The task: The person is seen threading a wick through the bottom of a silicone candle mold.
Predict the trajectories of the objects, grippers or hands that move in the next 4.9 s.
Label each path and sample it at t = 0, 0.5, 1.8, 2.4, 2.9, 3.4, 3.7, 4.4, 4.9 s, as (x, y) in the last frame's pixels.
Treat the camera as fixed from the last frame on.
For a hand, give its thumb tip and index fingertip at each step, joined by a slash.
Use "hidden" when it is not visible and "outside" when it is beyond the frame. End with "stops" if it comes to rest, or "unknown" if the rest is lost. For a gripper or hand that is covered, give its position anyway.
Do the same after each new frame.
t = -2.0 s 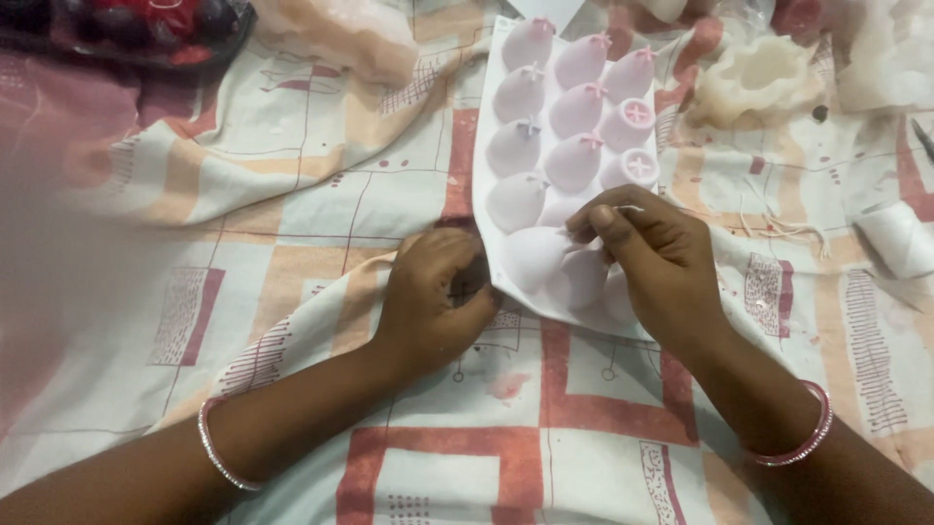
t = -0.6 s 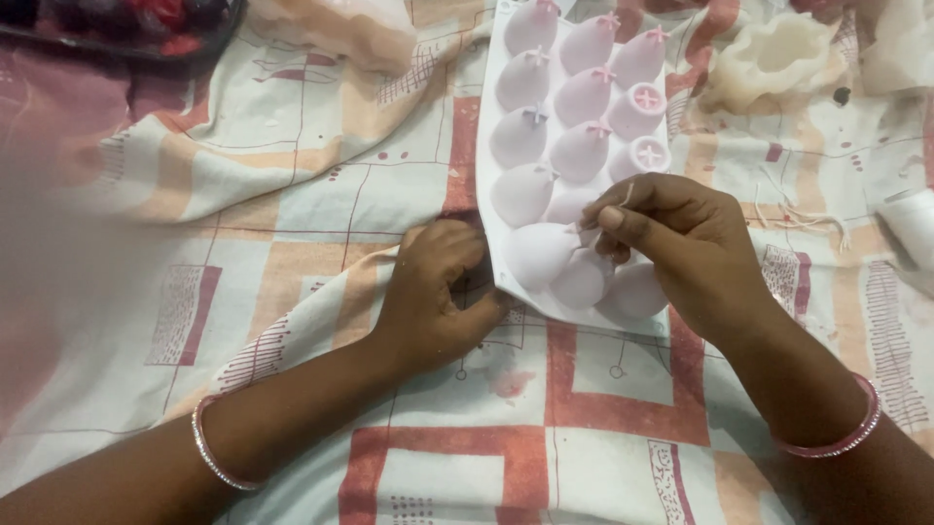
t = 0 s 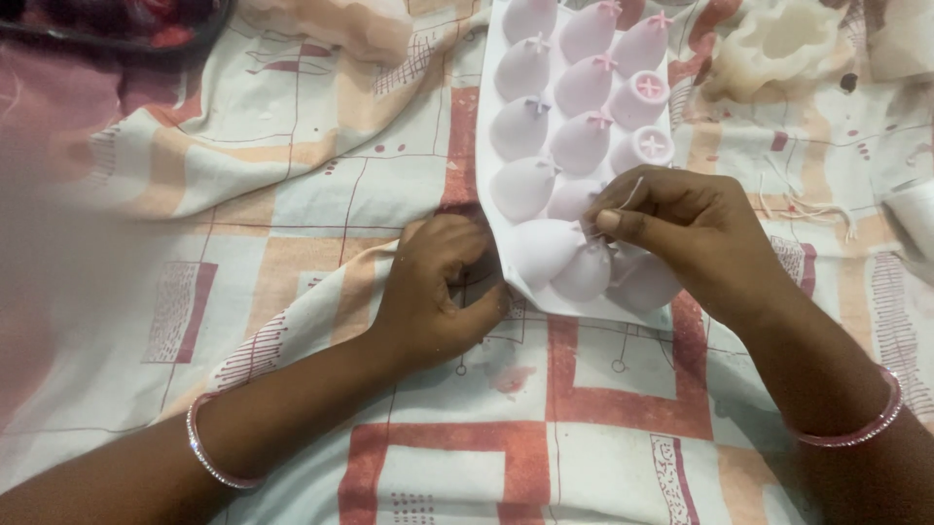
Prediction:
long metal needle: (587, 230) (579, 235) hidden hidden (483, 277) (487, 275) (484, 277) (439, 235) hidden
short white wick: (632, 193) (627, 194) (594, 228) (586, 225) (574, 222) (523, 231) (489, 237) (474, 215) hidden
left hand: (498, 296)/(492, 266) (504, 296)/(499, 263) (470, 273)/(497, 261) (467, 286)/(476, 282) (454, 292)/(466, 289) (468, 285)/(470, 275) (462, 296)/(460, 283) (416, 255)/(417, 246) (420, 178)/(417, 169)
right hand: (606, 221)/(600, 227) (601, 218)/(591, 221) (572, 260)/(564, 225) (574, 255)/(566, 223) (574, 251)/(567, 219) (578, 241)/(574, 210) (593, 229)/(583, 200) (605, 208)/(596, 187) (618, 193)/(607, 182)

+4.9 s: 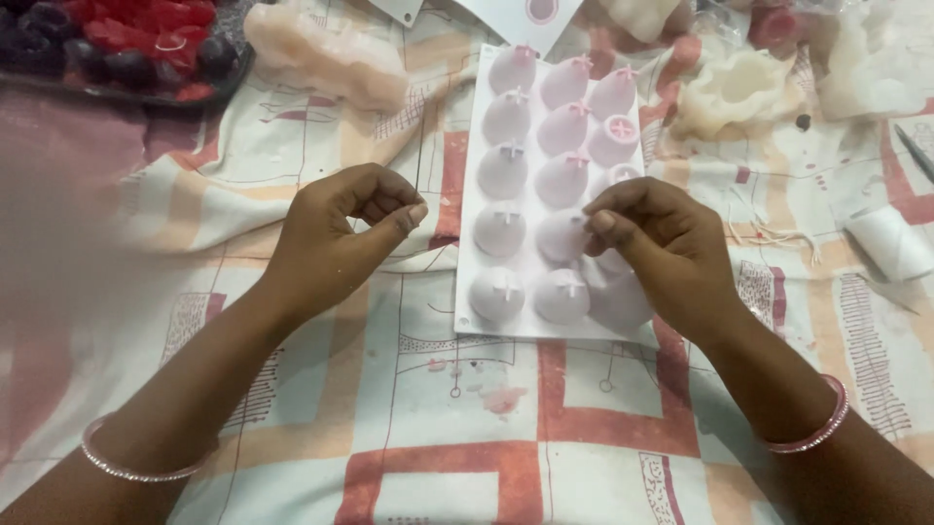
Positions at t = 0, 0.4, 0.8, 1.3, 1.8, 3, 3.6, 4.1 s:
short white wick: hidden hidden hidden hidden hidden (523, 285) (511, 301) (538, 306)
left hand: (418, 215)/(415, 206) (426, 231)/(424, 218) (426, 229)/(420, 219) (421, 216)/(428, 222) (428, 221)/(444, 221) (512, 282)/(509, 300) (509, 284)/(515, 298) (526, 328)/(539, 298)
right hand: (602, 227)/(593, 217) (726, 144)/(717, 144) (900, 116)/(893, 117) (751, 207)/(759, 206) (735, 197)/(731, 205) (544, 305)/(536, 283) (534, 311)/(521, 295) (552, 313)/(557, 291)

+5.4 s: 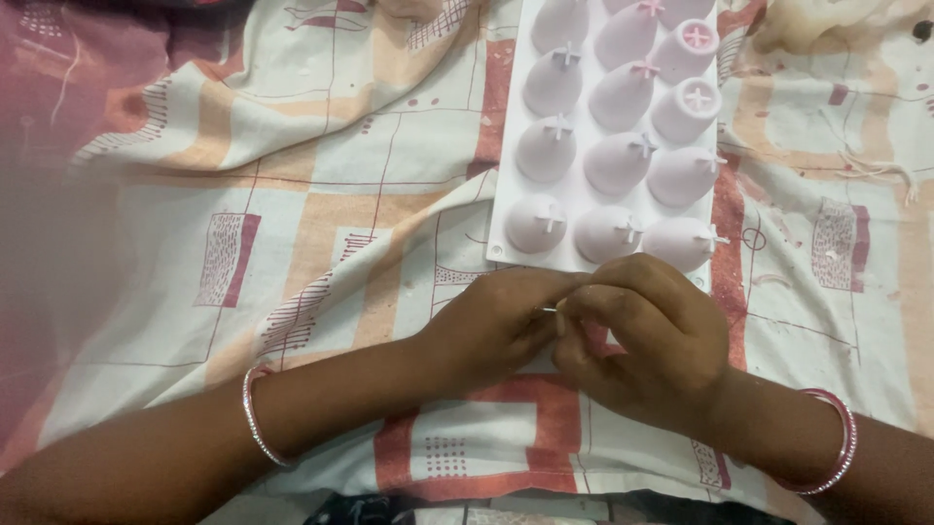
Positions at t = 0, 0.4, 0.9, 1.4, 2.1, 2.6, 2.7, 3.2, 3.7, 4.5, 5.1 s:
white silicone candle mold with pinkish cones: (619, 101) (619, 101) (619, 101) (619, 101) (619, 101) (619, 101) (619, 101) (619, 101) (630, 98) (617, 177) (621, 176)
long metal needle: hidden hidden hidden hidden hidden (579, 289) (581, 288) (638, 232) (672, 185) (622, 252) (610, 275)
short white wick: (550, 309) (545, 308) (541, 307) (543, 303) (584, 267) (599, 267) (600, 265) (703, 199) (795, 182) (694, 274) (682, 303)
left hand: (582, 329)/(604, 299) (577, 328)/(592, 315) (574, 322)/(583, 320) (566, 326)/(584, 312) (567, 286)/(574, 255) (559, 277)/(560, 253) (557, 273)/(558, 249) (545, 244)/(530, 194) (553, 258)/(543, 225) (566, 281)/(559, 235) (554, 273)/(546, 250)
right hand: (566, 312)/(578, 302) (562, 312)/(575, 299) (557, 310)/(572, 294) (551, 313)/(557, 284) (591, 278)/(598, 258) (593, 284)/(602, 266) (599, 281)/(607, 263) (702, 216)/(711, 205) (778, 179)/(808, 159) (696, 269)/(727, 248) (664, 287)/(687, 273)

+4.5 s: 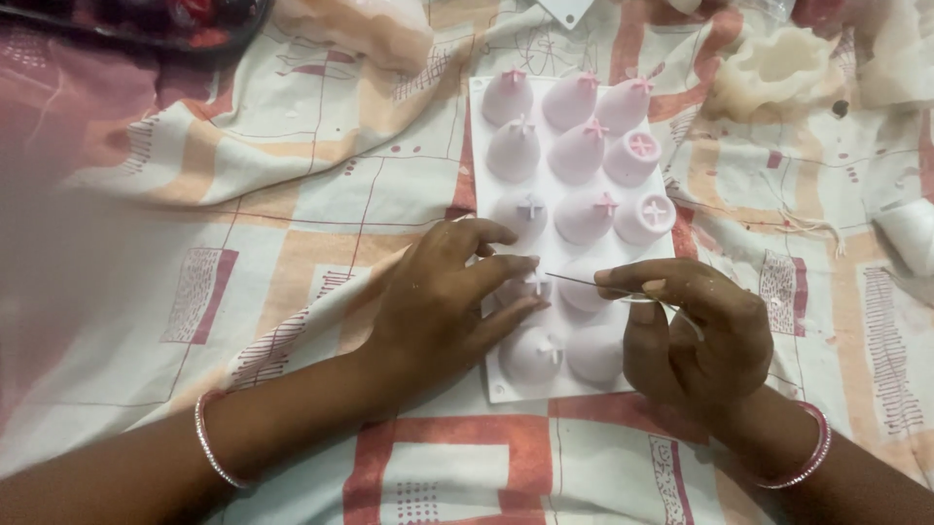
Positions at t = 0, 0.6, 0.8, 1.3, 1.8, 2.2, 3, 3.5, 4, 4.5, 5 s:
white silicone candle mold with pinkish cones: (579, 219) (583, 218) (585, 219) (581, 217) (557, 224) (557, 219) (572, 216) (582, 214) stops
long metal needle: (582, 281) (573, 301) (572, 303) (570, 298) (558, 294) (552, 289) (554, 276) (577, 265) (586, 264) (584, 268) (588, 273)
short white wick: (642, 300) (633, 325) (632, 327) (635, 315) (615, 314) (592, 295) (567, 284) (614, 254) (627, 248) (624, 254) (623, 267)
left hand: (536, 308)/(529, 267) (525, 301)/(518, 280) (524, 304)/(517, 283) (524, 302)/(517, 281) (514, 302)/(507, 281) (520, 309)/(515, 278) (506, 278)/(483, 247) (474, 249)/(473, 240) (491, 293)/(504, 294) (496, 306)/(520, 291) (503, 270)/(490, 287)
right hand: (645, 297)/(666, 277) (619, 312)/(635, 298) (614, 318)/(630, 300) (616, 304)/(628, 286) (609, 308)/(611, 281) (581, 287)/(588, 272) (572, 276)/(581, 268) (601, 260)/(600, 241) (618, 255)/(616, 256) (612, 262)/(616, 266) (612, 276)/(628, 276)

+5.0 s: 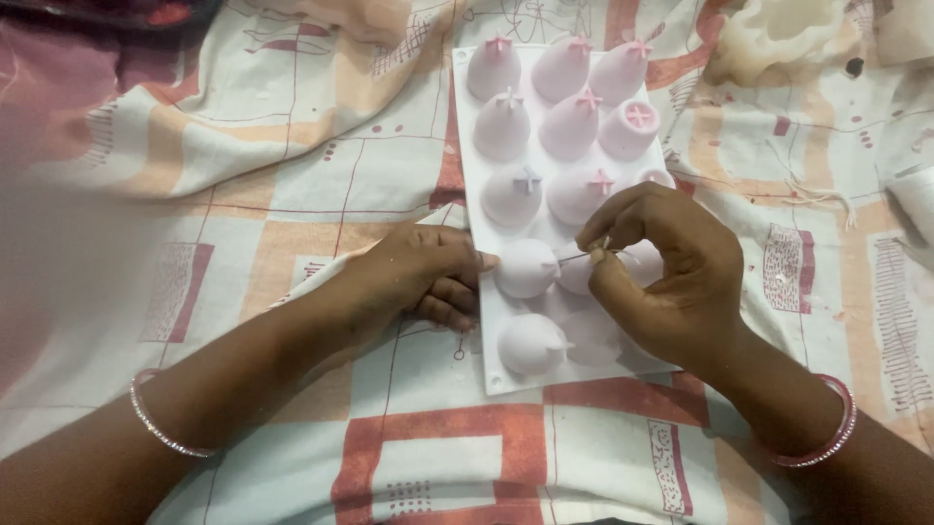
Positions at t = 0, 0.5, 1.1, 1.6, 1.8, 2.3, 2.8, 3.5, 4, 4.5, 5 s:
long metal needle: (576, 257) (574, 259) (575, 255) (591, 234) (588, 234) (576, 247) (569, 250) hidden hidden hidden hidden
short white wick: (613, 249) (608, 254) (604, 250) (637, 222) (633, 221) (608, 235) (594, 240) (582, 266) (604, 245) (595, 245) (594, 230)
left hand: (490, 257)/(478, 274) (496, 258)/(494, 278) (490, 255)/(491, 274) (502, 271)/(520, 269) (499, 274)/(516, 276) (496, 284)/(514, 285) (500, 294)/(513, 291) (482, 293)/(499, 273) (492, 307)/(505, 276) (500, 300)/(515, 264) (501, 306)/(520, 275)
right hand: (602, 259)/(617, 258) (593, 263)/(607, 256) (591, 259)/(602, 256) (621, 222)/(617, 230) (616, 224)/(617, 232) (594, 248)/(597, 252) (583, 253)/(579, 245) (562, 292)/(556, 258) (584, 273)/(587, 243) (577, 276)/(574, 241) (578, 268)/(569, 231)

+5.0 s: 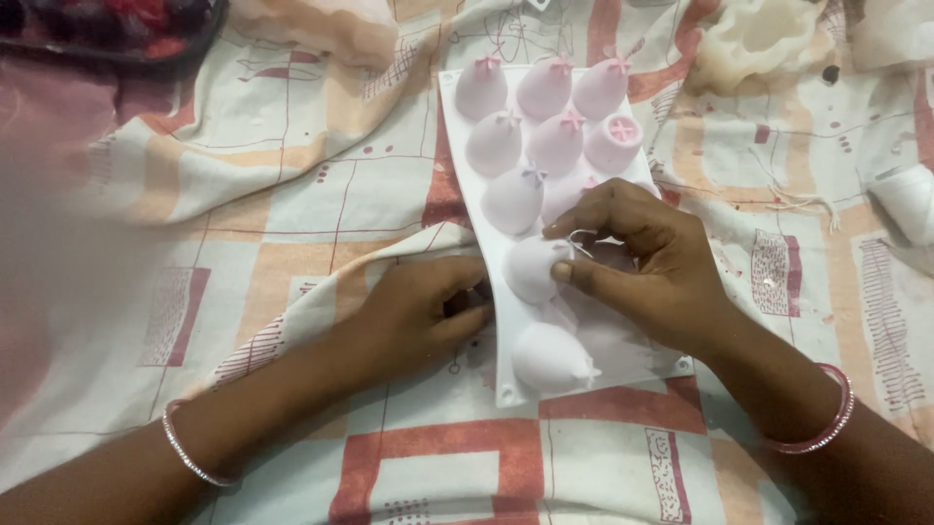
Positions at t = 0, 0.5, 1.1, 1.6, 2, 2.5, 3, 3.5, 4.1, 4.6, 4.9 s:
left hand: (492, 314)/(509, 283) (496, 315)/(506, 301) (467, 313)/(491, 285) (466, 310)/(489, 289) (463, 313)/(482, 295) (458, 313)/(480, 298) (455, 317)/(473, 299) (456, 313)/(473, 298) (467, 315)/(483, 296) (461, 310)/(462, 296) (455, 308)/(461, 296)
right hand: (564, 274)/(554, 238) (565, 271)/(558, 237) (561, 275)/(551, 241) (563, 276)/(556, 234) (561, 276)/(565, 233) (563, 272)/(581, 217) (561, 272)/(578, 219) (562, 275)/(573, 231) (565, 280)/(552, 247) (570, 270)/(559, 257) (569, 289)/(553, 263)

